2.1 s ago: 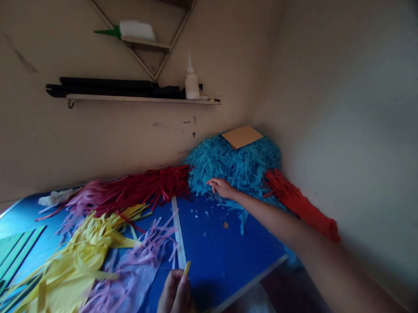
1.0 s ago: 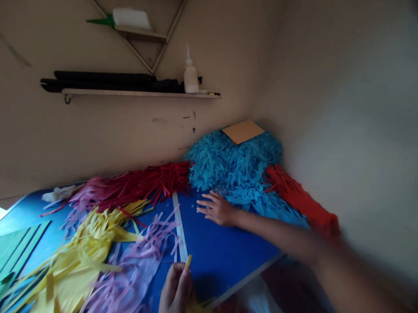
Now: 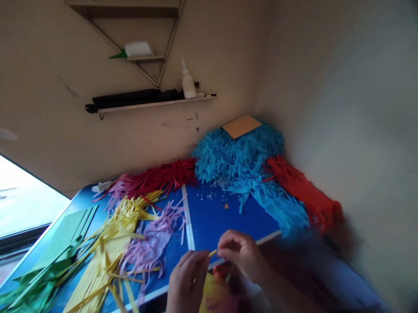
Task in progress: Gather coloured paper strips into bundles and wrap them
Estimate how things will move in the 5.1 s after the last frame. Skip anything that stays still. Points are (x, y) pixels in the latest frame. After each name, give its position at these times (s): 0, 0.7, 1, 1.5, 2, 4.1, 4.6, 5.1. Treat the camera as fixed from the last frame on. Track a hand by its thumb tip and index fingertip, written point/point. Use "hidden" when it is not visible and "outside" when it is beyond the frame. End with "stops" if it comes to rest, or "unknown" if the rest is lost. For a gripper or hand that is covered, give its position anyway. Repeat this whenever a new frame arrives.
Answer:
yellow paper tassel: (209, 287) (213, 291) (214, 289) (217, 293) (217, 292) hidden (217, 279) outside
white string: hidden hidden hidden hidden hidden (296, 235) (316, 265) hidden
small clear bead: (217, 251) (219, 262) (222, 262) (221, 263) hidden hidden hidden hidden
left hand: (208, 260)/(211, 256) (215, 265)/(217, 266) (216, 269)/(220, 266) (217, 270)/(217, 265) (215, 271)/(219, 268) unknown
right hand: (216, 253)/(219, 251) (219, 263)/(222, 255) (223, 266)/(222, 262) (223, 263)/(222, 256) (222, 264)/(217, 257) (394, 190)/(402, 186) (358, 196)/(347, 199) (211, 264)/(210, 276)

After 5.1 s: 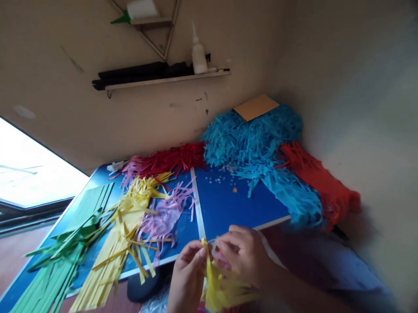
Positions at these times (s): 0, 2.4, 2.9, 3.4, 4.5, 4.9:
green fringed paper sheet: (73, 230) (62, 249) (65, 247) (70, 248) outside outside
left hand: (205, 249)/(202, 248) (71, 224)/(65, 224) (83, 214)/(83, 213) (89, 227)/(87, 228) unknown

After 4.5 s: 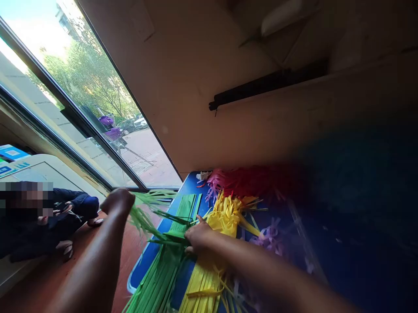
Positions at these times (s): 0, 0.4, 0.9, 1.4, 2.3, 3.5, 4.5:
green fringed paper sheet: (154, 188) (141, 154) (210, 228) outside outside outside outside
right hand: (185, 254)/(189, 241) (182, 248)/(186, 238) outside/(211, 255) outside/(397, 274) outside outside outside

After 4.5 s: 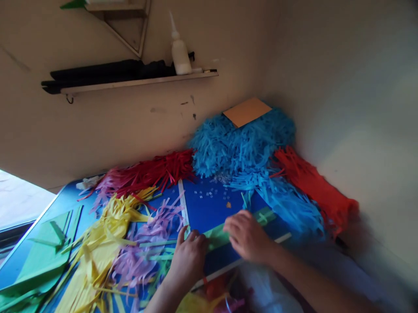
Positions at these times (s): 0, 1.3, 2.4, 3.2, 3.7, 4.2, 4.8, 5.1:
left hand: (204, 248)/(210, 247) (201, 234)/(200, 244) (195, 245)/(203, 245) (196, 239)/(197, 245) (197, 239)/(203, 236) (195, 248)/(201, 250) (198, 242)/(199, 248) (198, 243)/(199, 244)
right hand: (231, 230)/(225, 225) (223, 224)/(228, 226) (226, 227)/(228, 230) (228, 221)/(229, 224) (225, 228)/(225, 222) (222, 233)/(223, 236) (223, 228)/(224, 230) (223, 228)/(225, 227)

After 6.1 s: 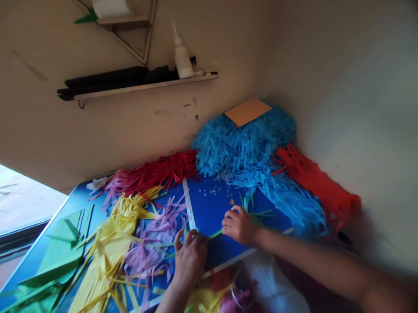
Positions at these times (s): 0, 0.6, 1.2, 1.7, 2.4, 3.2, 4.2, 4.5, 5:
green fringed paper sheet: (216, 234) (218, 233) (214, 231) outside outside outside outside outside outside
left hand: (204, 241)/(210, 240) (204, 236)/(205, 241) (210, 237)/(215, 241) (221, 300)/(229, 296) (238, 298)/(238, 293) (236, 297)/(233, 293) (218, 270)/(219, 272) (219, 272)/(221, 273) (222, 276)/(225, 277)
right hand: (222, 229)/(225, 231) (228, 224)/(230, 225) (216, 229)/(220, 232) (235, 305)/(232, 297) (252, 297)/(250, 287) (238, 280)/(238, 278) (225, 267)/(224, 254) (226, 265)/(229, 258) (229, 271)/(230, 265)

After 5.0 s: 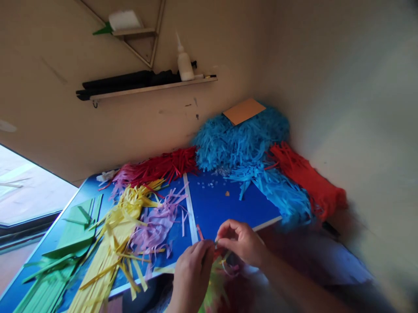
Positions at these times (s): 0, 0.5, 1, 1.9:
green fringed paper sheet: (214, 283) (214, 280) (204, 288) (192, 291)
left hand: (212, 247)/(215, 249) (210, 256)/(211, 254) (196, 266)/(200, 268) (189, 267)/(187, 271)
right hand: (218, 243)/(220, 239) (217, 251)/(215, 246) (205, 258)/(205, 262) (192, 261)/(193, 265)

